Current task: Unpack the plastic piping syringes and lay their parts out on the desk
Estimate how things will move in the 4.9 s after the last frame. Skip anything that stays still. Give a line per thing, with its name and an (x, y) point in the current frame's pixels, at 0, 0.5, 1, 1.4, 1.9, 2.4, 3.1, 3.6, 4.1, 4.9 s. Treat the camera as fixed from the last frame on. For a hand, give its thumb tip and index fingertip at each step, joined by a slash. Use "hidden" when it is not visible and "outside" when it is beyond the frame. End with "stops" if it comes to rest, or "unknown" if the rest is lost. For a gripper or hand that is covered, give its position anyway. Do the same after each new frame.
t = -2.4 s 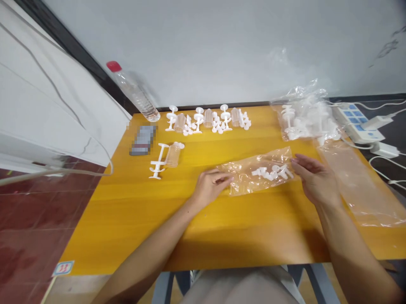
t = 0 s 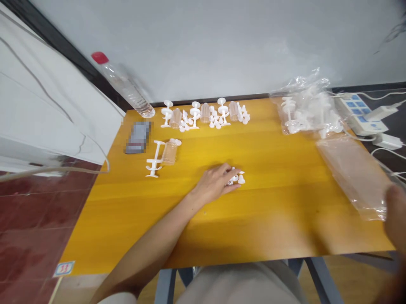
small white piping nozzle: hidden (220, 181) (189, 159) (181, 154) (179, 148) (179, 148) hidden hidden hidden hidden
long white piping nozzle: hidden (236, 170) (217, 152) (181, 141) (182, 145) (182, 145) hidden hidden hidden hidden
small white piping nozzle: hidden hidden (220, 182) (220, 182) (220, 182) (183, 158) (181, 157) hidden hidden hidden
small white piping nozzle: hidden (224, 174) (224, 174) (224, 174) (224, 174) (201, 160) (188, 150) hidden hidden hidden
small white piping nozzle: hidden (230, 186) (230, 186) (230, 186) (230, 186) (230, 186) (230, 186) (230, 186) (190, 157) hidden
small white piping nozzle: hidden (250, 180) (250, 180) (250, 180) (250, 180) (250, 180) (250, 180) (250, 180) (232, 161) (190, 155)
left hand: (237, 185)/(239, 171) (219, 187)/(222, 173) (191, 162)/(191, 157) (181, 154)/(182, 153) (211, 184)/(212, 175) (182, 162)/(183, 160) (174, 149)/(176, 149) (199, 171)/(195, 164) (192, 160)/(191, 158) (226, 177)/(226, 175)

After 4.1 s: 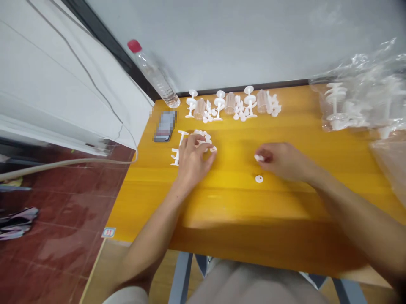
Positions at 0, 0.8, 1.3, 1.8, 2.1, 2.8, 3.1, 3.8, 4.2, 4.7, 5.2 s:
clear plastic bag: (341, 105) (341, 105) (341, 105) (329, 104) (295, 154) (284, 175) (280, 175) (295, 172) (315, 163) (339, 167) (339, 167)
white syringe plunger: hidden hidden hidden hidden (286, 153) (268, 175) (267, 175) (251, 175) (224, 174) (237, 181) (238, 173)
clear syringe barrel: hidden hidden hidden hidden hidden hidden hidden (291, 174) (260, 169) (267, 181) (261, 172)
small white piping nozzle: (259, 179) (252, 176) (212, 153) (212, 153) (212, 153) (212, 153) (212, 153) (212, 153) hidden hidden hidden
small white piping nozzle: (258, 158) (213, 147) (213, 147) (213, 147) (213, 147) (213, 147) (213, 147) (213, 147) hidden hidden hidden
left hand: (216, 153)/(215, 151) (250, 174)/(250, 173) (216, 153)/(214, 146) (264, 171)/(264, 159) (274, 163)/(254, 139) (242, 174)/(240, 173) (250, 181)/(251, 181) (238, 179)/(232, 180) (205, 180)/(202, 180) (242, 185)/(239, 164) (246, 169)/(242, 169)
right hand: (259, 162)/(258, 164) (270, 142)/(270, 140) (323, 114)/(344, 107) (328, 120)/(333, 115) (310, 175)/(305, 166) (269, 182)/(275, 155) (268, 181)/(279, 152) (285, 179)/(294, 149) (304, 173)/(315, 145) (281, 158)/(300, 186) (291, 153)/(303, 178)

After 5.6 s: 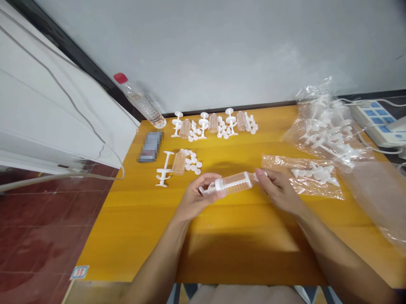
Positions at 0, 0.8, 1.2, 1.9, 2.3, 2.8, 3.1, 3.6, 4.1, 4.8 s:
clear plastic bag: (303, 177) (303, 177) (303, 177) (303, 177) (303, 177) (303, 177) (303, 177) (303, 177) (274, 183) (282, 187)
white syringe plunger: (211, 188) (201, 189) (182, 168) (195, 155) (210, 165) (206, 160) stops
clear syringe barrel: (237, 183) (225, 179) (196, 154) (218, 158) stops
small white piping nozzle: (256, 177) (263, 166) (226, 147) hidden hidden (223, 150) stops
left hand: (222, 192)/(220, 181) (208, 181)/(209, 176) (185, 167)/(183, 164) (201, 161)/(195, 160) (211, 151)/(204, 152) (202, 153)/(203, 150) (200, 152)/(201, 147) (256, 185)/(256, 185) (242, 190)/(243, 191) (252, 198)/(252, 182)
right hand: (256, 173)/(266, 188) (256, 170)/(255, 161) (228, 151)/(225, 147) (214, 153)/(224, 156) (215, 157)/(225, 162) (217, 155)/(229, 150) (214, 152)/(222, 156) (302, 173)/(307, 164) (291, 179)/(295, 164) (313, 169)/(316, 159)

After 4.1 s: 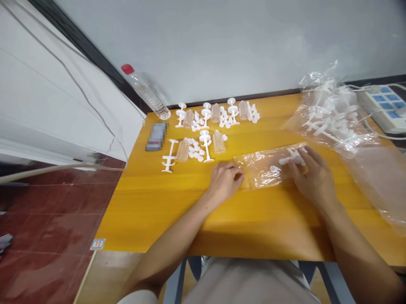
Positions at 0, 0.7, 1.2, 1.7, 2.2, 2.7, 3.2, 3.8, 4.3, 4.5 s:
clear plastic bag: (273, 166) (281, 170) (278, 172) (274, 179) (274, 179) (274, 179) (274, 179) (274, 179) (274, 176) (274, 176)
long white piping nozzle: hidden hidden (247, 176) (232, 148) (231, 145) (235, 140) (228, 140) (225, 144) stops
left hand: (242, 175)/(243, 176) (251, 181)/(251, 167) (251, 179)/(254, 172) (236, 150)/(237, 150) (232, 146)/(235, 144) (232, 143)/(232, 144) (228, 146)/(227, 139) (239, 185)/(241, 189) (247, 180)/(247, 173) (244, 178)/(248, 175)
right hand: (290, 163)/(295, 150) (311, 150)/(315, 142) (309, 155)/(311, 148) (285, 149)/(286, 140) (237, 150)/(234, 152) (239, 141)/(242, 147) (232, 145)/(229, 138) (275, 155)/(275, 146) (273, 173)/(270, 166) (274, 172)/(271, 164)

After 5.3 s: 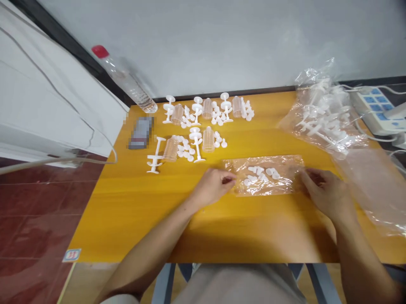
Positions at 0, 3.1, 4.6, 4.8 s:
clear plastic bag: (264, 176) (377, 185) stops
small white piping nozzle: hidden (231, 177) (230, 161) (220, 156)
small white piping nozzle: hidden (250, 167) (239, 164) (233, 152)
left hand: (235, 183)/(238, 185) (238, 192)/(234, 165) (227, 165)/(231, 160) (219, 159)/(222, 152)

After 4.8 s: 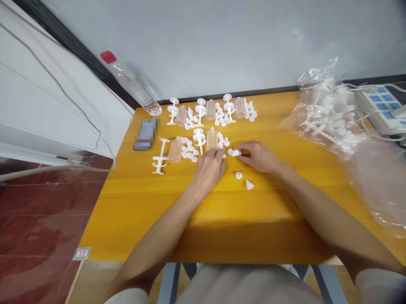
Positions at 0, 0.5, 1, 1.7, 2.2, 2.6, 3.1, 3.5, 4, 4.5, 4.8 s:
clear plastic bag: hidden hidden hidden (318, 128) (318, 128) (313, 123) (268, 184) (254, 206) (266, 200) (273, 184) (276, 182)
clear piping syringe with white plunger: hidden hidden hidden hidden hidden hidden (271, 180) (262, 199) (268, 197) (309, 203) (214, 173)
small white piping nozzle: (239, 175) (239, 175) (239, 175) (229, 166) (224, 159) hidden hidden hidden hidden hidden hidden
small white piping nozzle: (249, 184) (249, 184) (246, 165) (232, 156) (232, 156) hidden hidden hidden hidden hidden hidden
left hand: (222, 160)/(226, 153) (229, 164)/(227, 161) (228, 165)/(228, 162) (223, 179)/(223, 173) (246, 196)/(246, 193) (291, 127)/(283, 119) (246, 182)/(238, 176) (227, 212)/(223, 212) (254, 207)/(256, 195) (254, 162)/(228, 153) (73, 157)/(88, 172)
right hand: (239, 156)/(236, 155) (236, 155)/(233, 150) (246, 169)/(243, 171) (232, 170)/(230, 170) (320, 162)/(335, 149) (304, 139)/(308, 123) (281, 189)/(275, 165) (261, 210)/(267, 180) (263, 204)/(279, 172) (277, 194)/(290, 166) (284, 191)/(293, 170)

